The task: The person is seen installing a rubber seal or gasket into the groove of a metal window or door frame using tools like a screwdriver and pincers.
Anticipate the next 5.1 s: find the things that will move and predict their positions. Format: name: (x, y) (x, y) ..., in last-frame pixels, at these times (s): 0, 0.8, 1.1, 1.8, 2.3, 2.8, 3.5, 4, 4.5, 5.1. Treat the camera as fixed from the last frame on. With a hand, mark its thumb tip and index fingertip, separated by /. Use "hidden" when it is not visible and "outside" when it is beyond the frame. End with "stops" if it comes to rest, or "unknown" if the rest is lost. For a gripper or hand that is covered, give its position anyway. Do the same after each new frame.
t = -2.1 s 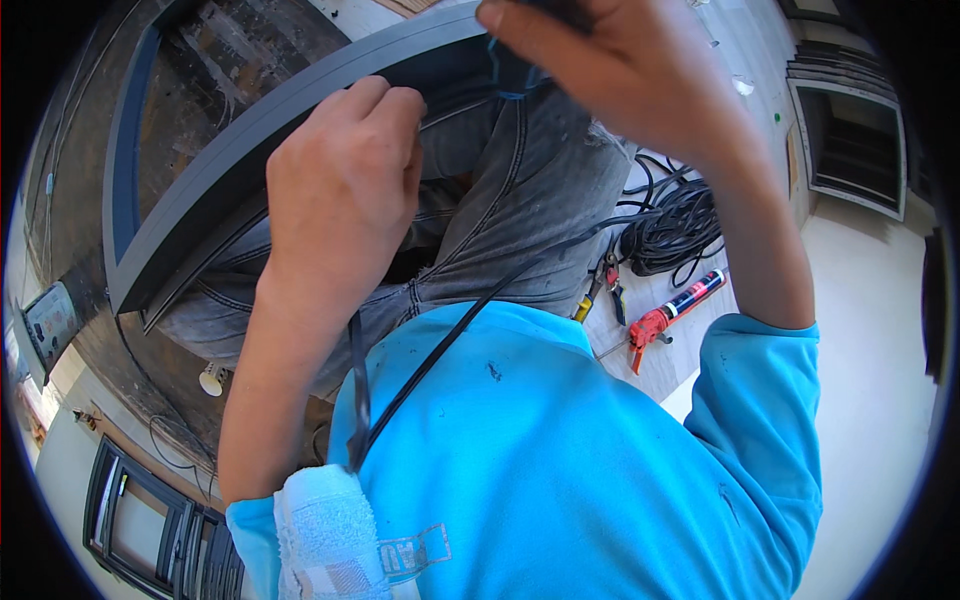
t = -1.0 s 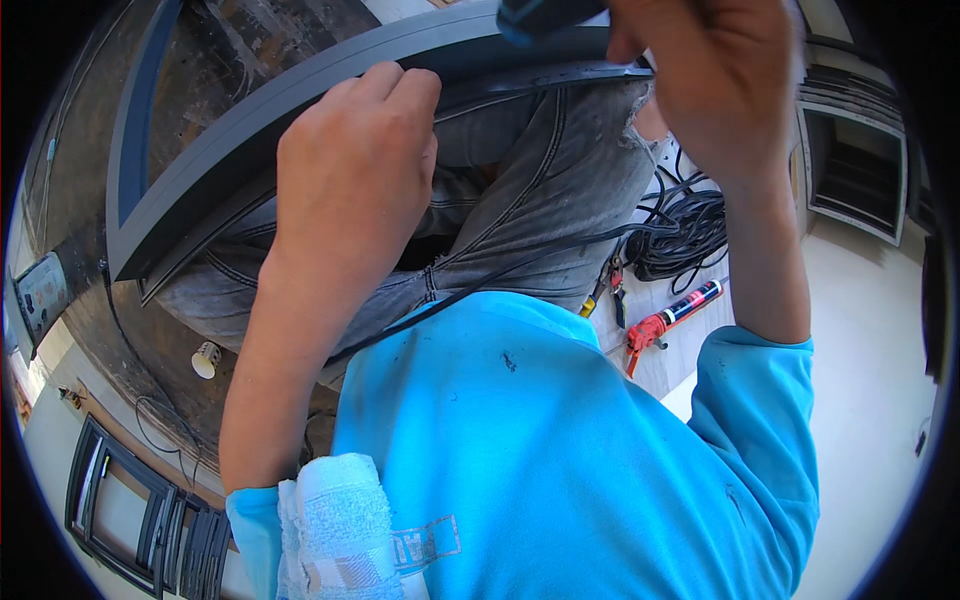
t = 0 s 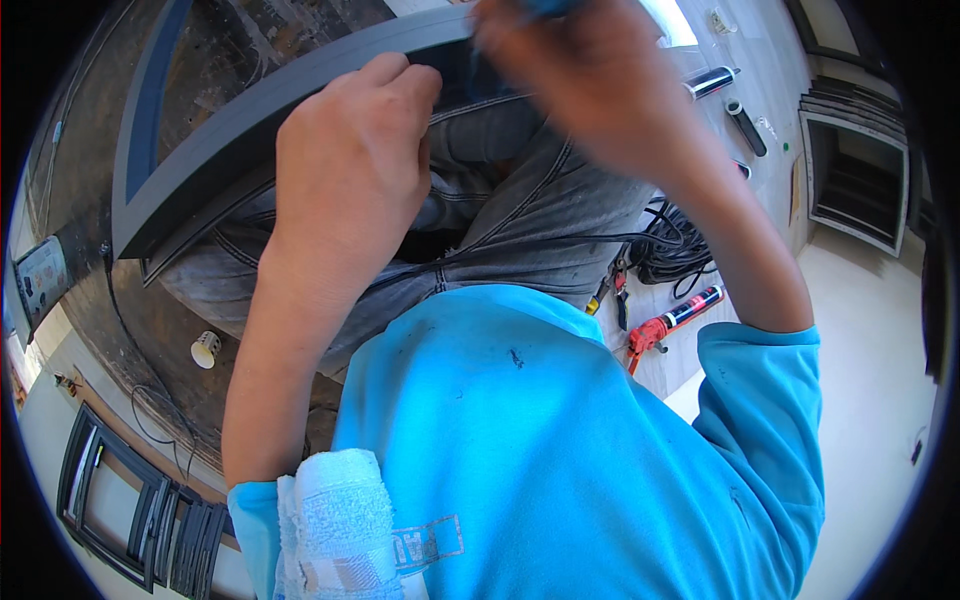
dark gray metal window frame: (293, 93) (276, 101) (271, 105) (257, 112) (249, 118) (246, 117) (324, 68) (475, 30) (505, 22) (470, 31)
black and blue screwdriver: (525, 18) (588, 3) (500, 16) (458, 19) (438, 43) (420, 30) (572, 19) (628, 29) (681, 48) outside
black rubber seal strip: (450, 256) (433, 258) (433, 260) (418, 264) (405, 264) (405, 268) (446, 258) (507, 244) (532, 241) (399, 265)
left hand: (416, 117)/(419, 107) (386, 119)/(393, 106) (386, 126)/(393, 110) (368, 133)/(377, 117) (347, 134)/(359, 116) (352, 125)/(363, 107) (345, 137)/(358, 118) (414, 103)/(433, 75) (546, 73)/(554, 64) (327, 99)/(300, 38)
right hand: outside outside (483, 3)/outside outside (428, 19)/outside (401, 7)/outside outside outside (711, 7)/outside (630, 17)/outside

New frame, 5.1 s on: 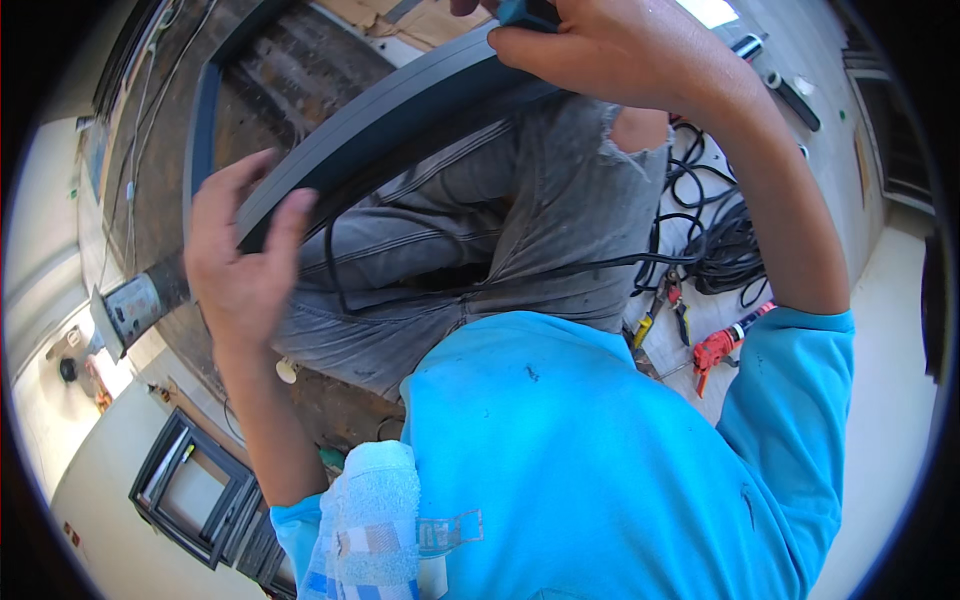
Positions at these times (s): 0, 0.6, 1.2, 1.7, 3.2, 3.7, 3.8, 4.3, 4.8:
dark gray metal window frame: (382, 117) (370, 175) (331, 207) (318, 212) (307, 234) (306, 226) (307, 220) stops
black and blue screwdriver: (522, 12) (610, 19) (535, 13) (482, 81) (401, 55) (411, 118) (415, 114) (429, 98) (398, 102)
black rubber seal strip: (375, 307) (375, 307) (395, 280) (435, 313) (431, 312) (432, 309) (437, 309) (432, 309) (429, 308)
left hand: (306, 198)/(272, 157) (298, 271)/(261, 252) (425, 293)/(403, 256) (403, 222)/(406, 197) (389, 239)/(406, 200) stops
right hand: (518, 37)/(490, 3) (601, 40)/(575, 2) (470, 43)/(462, 7) (445, 59)/(420, 11) (347, 41)/outside (412, 119)/(382, 74) (379, 108)/(349, 55) (401, 114)/(385, 64) (395, 162)/(362, 100)

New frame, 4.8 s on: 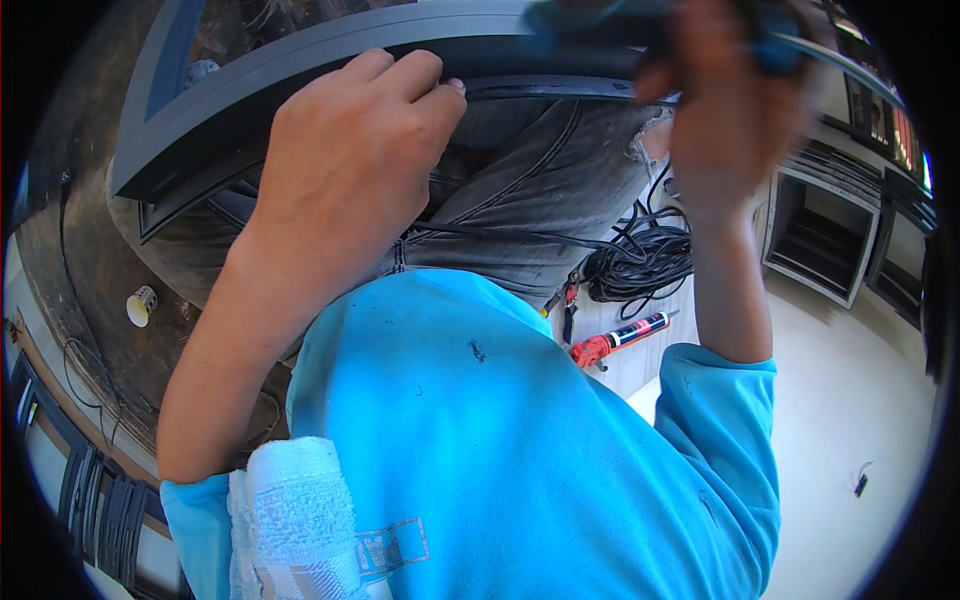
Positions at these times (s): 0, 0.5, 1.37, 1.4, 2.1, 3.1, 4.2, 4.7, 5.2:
black and blue screwdriver: (675, 30) (676, 19) (643, 38) (583, 35) (608, 21) (511, 21) outside (474, 14) (536, 4)
black rubber seal strip: (442, 228) (436, 225) (425, 227) (423, 225) (327, 163) (328, 201) (319, 253) (317, 253) (321, 240)
left hand: (404, 124)/(456, 91) (397, 119)/(444, 91) (402, 102)/(413, 86) (402, 102)/(413, 85) (306, 183)/(279, 167) (280, 131)/(282, 115) (271, 135)/(281, 116) (269, 136)/(278, 117) (263, 127)/(267, 105)
right hand: (607, 54)/outside outside (582, 13)/outside (592, 11)/outside outside (501, 3)/outside unknown

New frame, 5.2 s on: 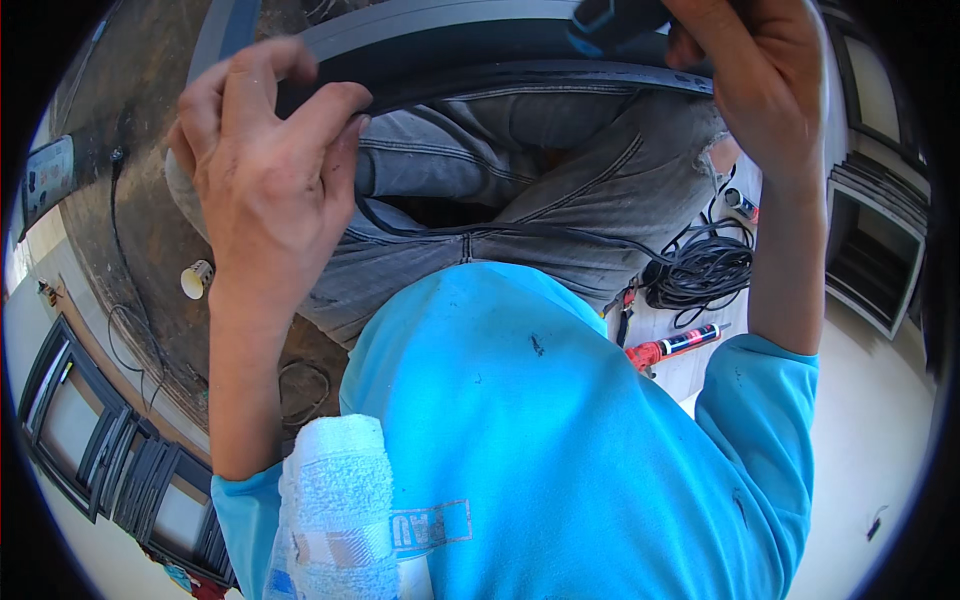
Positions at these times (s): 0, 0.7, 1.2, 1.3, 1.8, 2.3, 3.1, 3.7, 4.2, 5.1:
dark gray metal window frame: (393, 42) (403, 81) (394, 91) (395, 92) (379, 94) (369, 96) (368, 97) (353, 101) stops
black and blue screwdriver: (622, 18) (654, 60) (644, 50) (665, 40) (639, 33) (659, 43) (490, 76) (381, 81) (535, 53) (472, 79)
black rubber seal strip: (398, 232) (378, 300) (385, 325) (385, 324) (383, 321) stops
left hand: (339, 117)/(343, 95) (300, 204)/(299, 166) (293, 210)/(292, 182) (298, 208)/(298, 180) (300, 209)/(297, 184) (297, 207)/(294, 181) (297, 195)/(295, 171) (297, 195)/(299, 173) (306, 196)/(308, 171) (332, 180)/(337, 158)
right hand: outside (696, 30)/outside unknown

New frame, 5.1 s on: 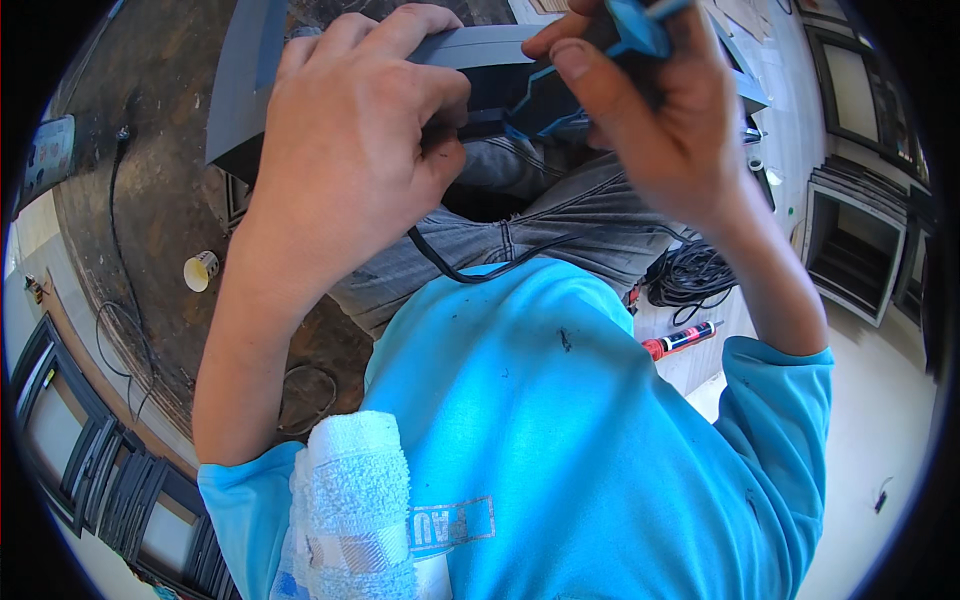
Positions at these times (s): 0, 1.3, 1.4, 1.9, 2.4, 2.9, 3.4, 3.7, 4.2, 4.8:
dark gray metal window frame: (465, 60) (461, 57) (464, 61) (472, 73) (455, 77) (451, 71) (476, 61) (471, 66) (473, 71) (414, 67)
black and blue screwdriver: (600, 57) (628, 30) (593, 59) (663, 68) (596, 27) (574, 27) (696, 56) (688, 68) (589, 53) (476, 112)
black rubber seal strip: (458, 276) (454, 275) (456, 277) (454, 275) (449, 269) (448, 263) (456, 256) (423, 233) (351, 274) (348, 259)
left hand: (424, 133)/(434, 112) (407, 138)/(429, 130) (408, 139)/(430, 131) (416, 146)/(431, 134) (409, 148)/(411, 135) (409, 148)/(409, 132) (410, 159)/(414, 137) (393, 227)/(339, 186) (308, 156)/(308, 139) (321, 168)/(324, 141)
right hand: (581, 66)/outside outside (568, 73)/(574, 6) (641, 50)/outside (626, 2)/outside (579, 13)/outside (712, 33)/outside (691, 9)/outside outside (449, 157)/(447, 92)

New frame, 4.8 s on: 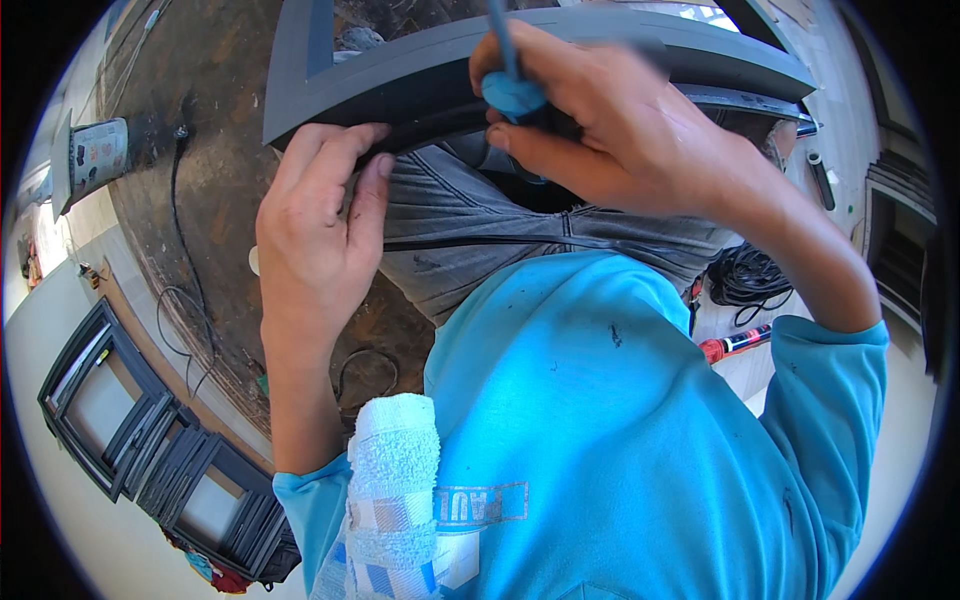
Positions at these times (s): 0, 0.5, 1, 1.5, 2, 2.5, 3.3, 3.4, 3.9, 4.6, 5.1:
dark gray metal window frame: (458, 63) (447, 66) (469, 63) (467, 55) (466, 45) (454, 47) (451, 51) (452, 48) (446, 51) (425, 55) (426, 61)
black and blue screwdriver: (518, 102) (539, 39) (539, 55) (554, 23) (579, 20) (548, 43) (534, 41) (554, 10) (542, 10) (492, 36) (488, 43)
black rubber seal strip: (405, 244) (414, 260) (428, 236) (472, 241) (458, 240) (454, 249) (451, 250) (449, 249) (431, 252) (409, 254) (409, 257)
left hand: (376, 160)/(378, 135) (391, 135)/(384, 117) (381, 131)/(398, 111) (423, 134)/(425, 110) (441, 115)/(433, 109) (439, 115)/(430, 109) (436, 125)/(429, 117) (435, 123)/(428, 113) (417, 130)/(406, 124) (412, 125)/(410, 105) (415, 131)/(411, 108)
right hand: (496, 146)/(488, 85) outside (529, 2)/outside (525, 27)/outside (566, 19)/outside (528, 43)/outside (520, 39)/outside (537, 5)/outside (517, 7)/outside (475, 34)/outside (465, 51)/outside

